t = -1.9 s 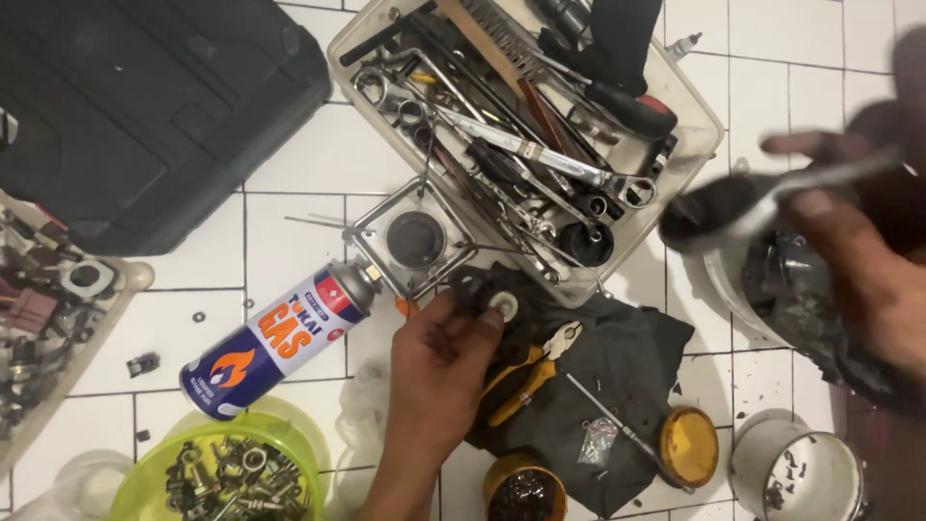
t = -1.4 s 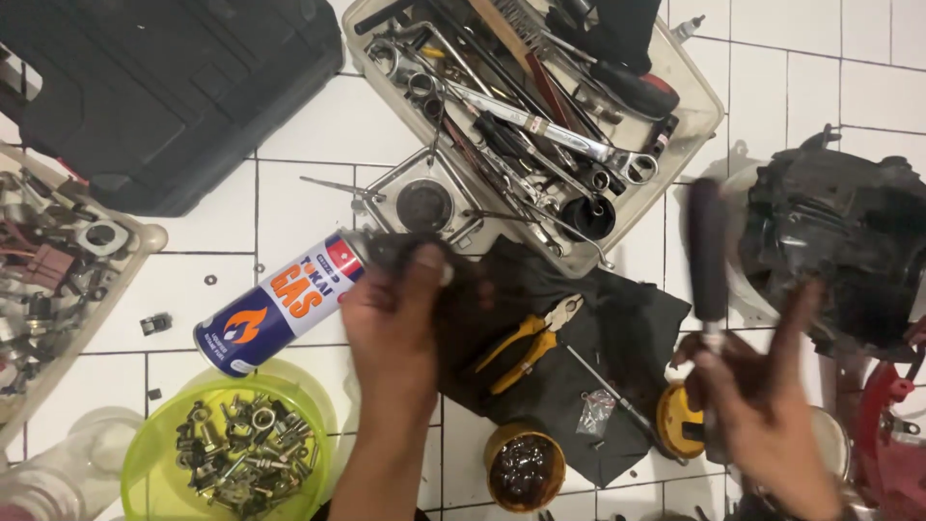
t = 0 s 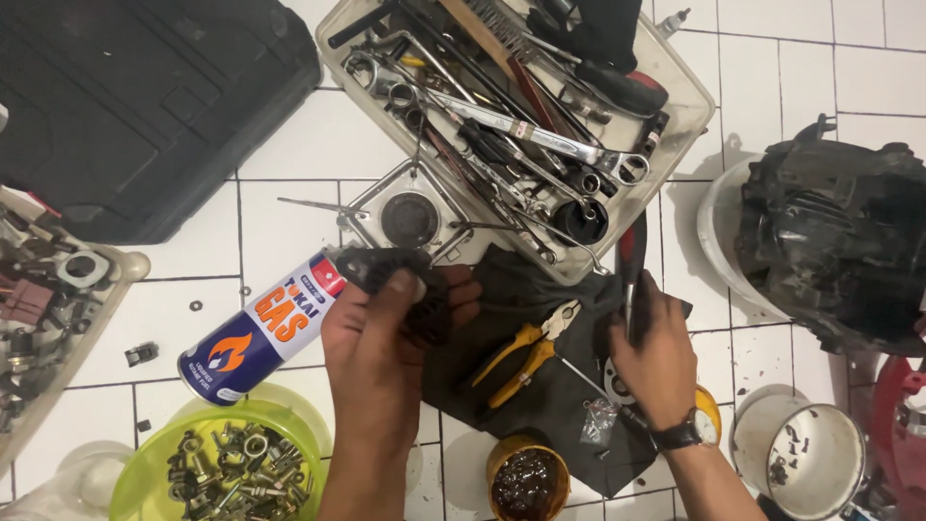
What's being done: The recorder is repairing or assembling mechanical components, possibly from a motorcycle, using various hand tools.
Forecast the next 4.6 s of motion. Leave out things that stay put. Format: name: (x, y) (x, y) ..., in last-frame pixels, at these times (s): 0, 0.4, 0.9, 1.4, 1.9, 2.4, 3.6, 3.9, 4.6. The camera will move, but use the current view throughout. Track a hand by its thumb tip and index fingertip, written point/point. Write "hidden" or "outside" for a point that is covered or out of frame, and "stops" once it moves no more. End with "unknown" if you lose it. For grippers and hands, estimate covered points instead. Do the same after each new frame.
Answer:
ratchet wrench with black and red handle: (628, 297) (639, 315) stops
black plastic part with metal bolt: (394, 287) (405, 283) (407, 284) (667, 406) (680, 412) (681, 396) (679, 409) (597, 332) (574, 314)
small silver ring wrench: (561, 237) (572, 236) (671, 248) (707, 363) (740, 472) (766, 448) (734, 460) (733, 359) hidden
left hand: (402, 275)/(432, 266) (401, 275)/(436, 267) (404, 273)/(438, 269) (674, 400)/(680, 378) (682, 428)/(689, 411) (672, 417)/(679, 407) (683, 431)/(689, 415) (623, 353)/(622, 327) (583, 327)/(595, 308)
right hand: (619, 318)/(649, 274) (603, 266)/(615, 251) (761, 278)/(758, 276) unknown

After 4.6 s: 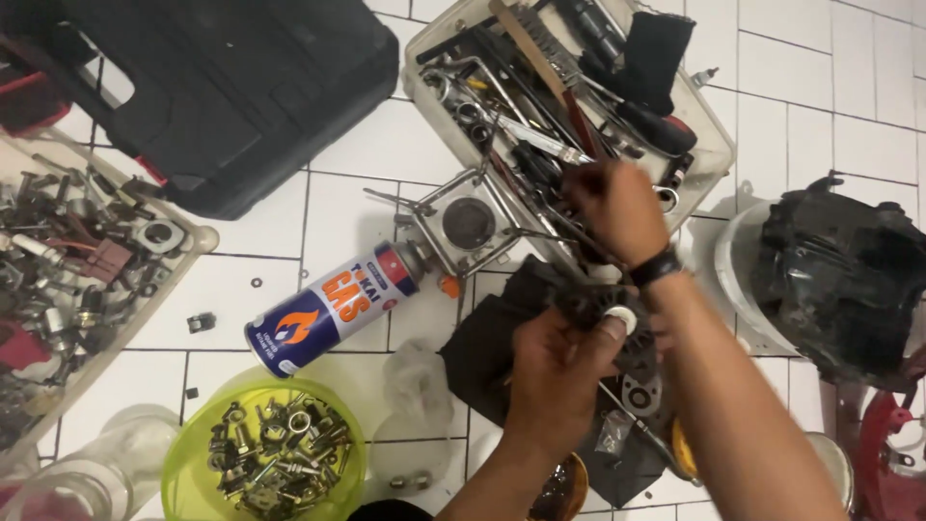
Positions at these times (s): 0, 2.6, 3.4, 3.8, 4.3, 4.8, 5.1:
black plastic part with metal bolt: (608, 317) (651, 307) (711, 487) outside outside outside outside
black T-handle socket wrench: hidden (794, 348) outside outside outside hidden hidden
left hand: (616, 327)/(625, 314) (664, 331)/(636, 255) (716, 457)/(718, 440) outside outside outside outside
right hand: (568, 193)/(566, 184) outside outside outside outside outside outside

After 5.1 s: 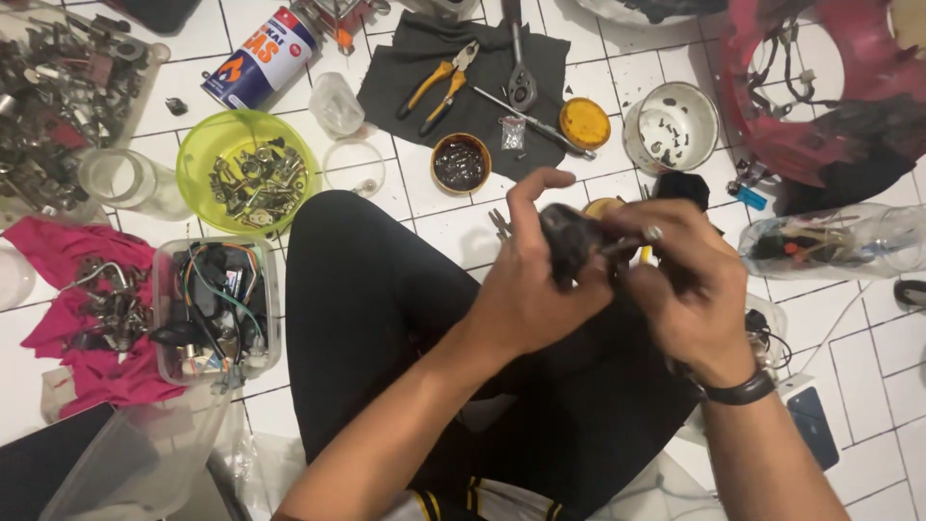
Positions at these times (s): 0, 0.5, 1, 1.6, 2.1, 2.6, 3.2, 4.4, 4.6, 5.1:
black plastic part with metal bolt: (574, 243) (707, 243) (600, 275) (605, 272) (498, 201) (504, 199) (487, 189) (508, 202) (515, 205) (517, 205)
yellow-handled pliers: (440, 84) (440, 84) (440, 84) (440, 84) (440, 84) (440, 84) (457, 84) (661, 125) (668, 117) (589, 190)
small dark needle-nose pliers: (502, 226) (502, 226) (502, 226) (502, 226) (502, 226) (527, 246) (479, 202) stops
left hand: (597, 260)/(558, 179) (752, 389)/(617, 286) (650, 312)/(595, 301) (640, 288)/(635, 300) (514, 178)/(517, 192) (520, 188)/(525, 191) (511, 185)/(520, 191) (528, 202)/(544, 199) (534, 205)/(546, 212) (537, 203)/(547, 213)
right hand: (636, 256)/(621, 221) (745, 238)/(731, 245) (672, 308)/(627, 281) (661, 303)/(619, 282) (619, 215)/(616, 209) (530, 292)/(542, 264) (445, 91)/(481, 115) (676, 219)/(665, 162) (672, 216)/(656, 166) (612, 246)/(585, 200)

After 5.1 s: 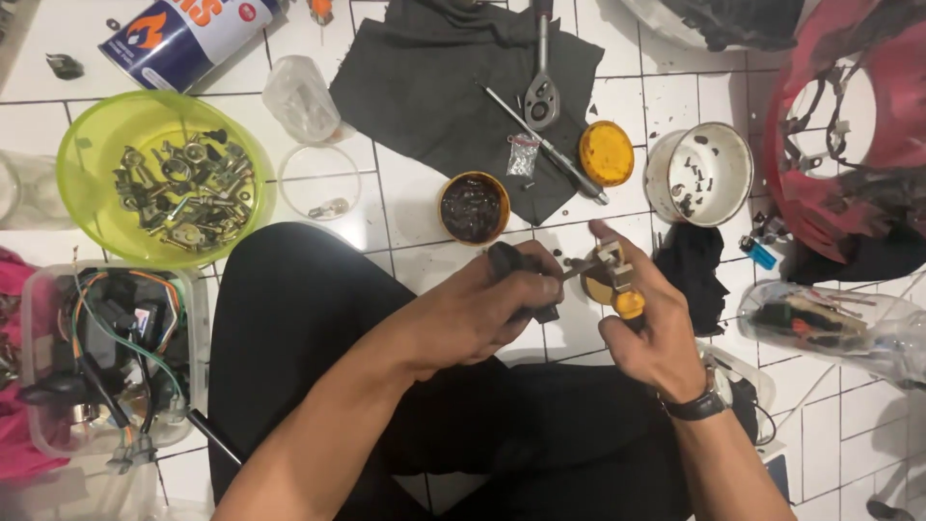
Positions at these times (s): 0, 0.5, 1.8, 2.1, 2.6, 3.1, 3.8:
black plastic part with metal bolt: (521, 278) (516, 275) (532, 312) (533, 315) (542, 326) stops
yellow-handled pliers: (618, 278) (603, 288) (728, 285) (719, 285) (733, 298) (755, 315) (736, 306)
left hand: (550, 284)/(557, 293) (555, 294)/(553, 299) (560, 325)/(569, 334) (566, 324)/(566, 340) (585, 354)/(570, 353) (588, 360)/(571, 346) (587, 358)/(576, 357)
right hand: (616, 321)/(593, 260) (617, 332)/(592, 297) (801, 211)/(782, 211) (814, 224)/(780, 205) (851, 336)/(794, 291) (838, 343)/(791, 314) (820, 257)/(783, 252)

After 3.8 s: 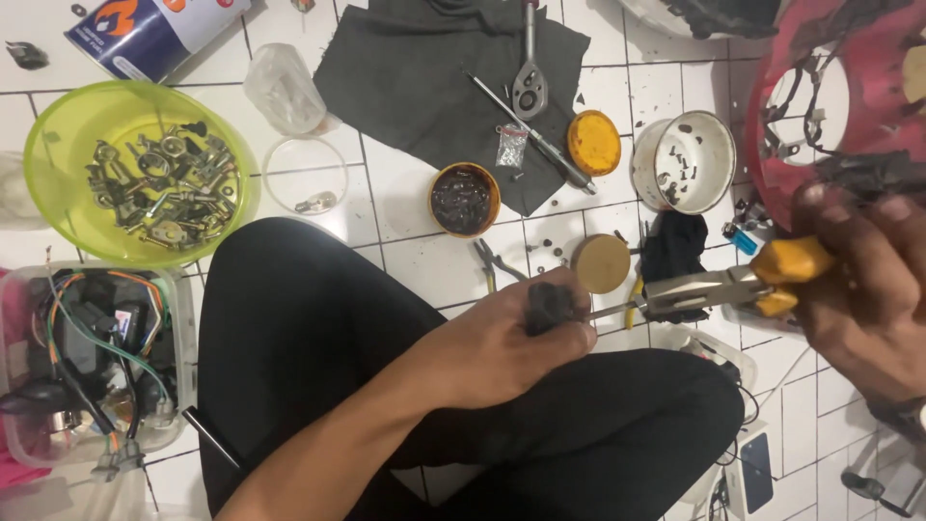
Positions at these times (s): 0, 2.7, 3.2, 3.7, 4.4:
black plastic part with metal bolt: (551, 307) (572, 329) (567, 329) stops
yellow-handled pliers: (752, 281) (768, 311) (755, 319) (760, 301) (740, 299)
left hand: (591, 335)/(578, 335) (612, 363)/(593, 346) (608, 360)/(590, 342) (598, 353)/(585, 337) (607, 356)/(585, 340)
right hand: (818, 237)/(784, 231) (830, 348)/(795, 273) (862, 313)/(795, 265) (834, 251)/(837, 231) (795, 297)/(756, 265)

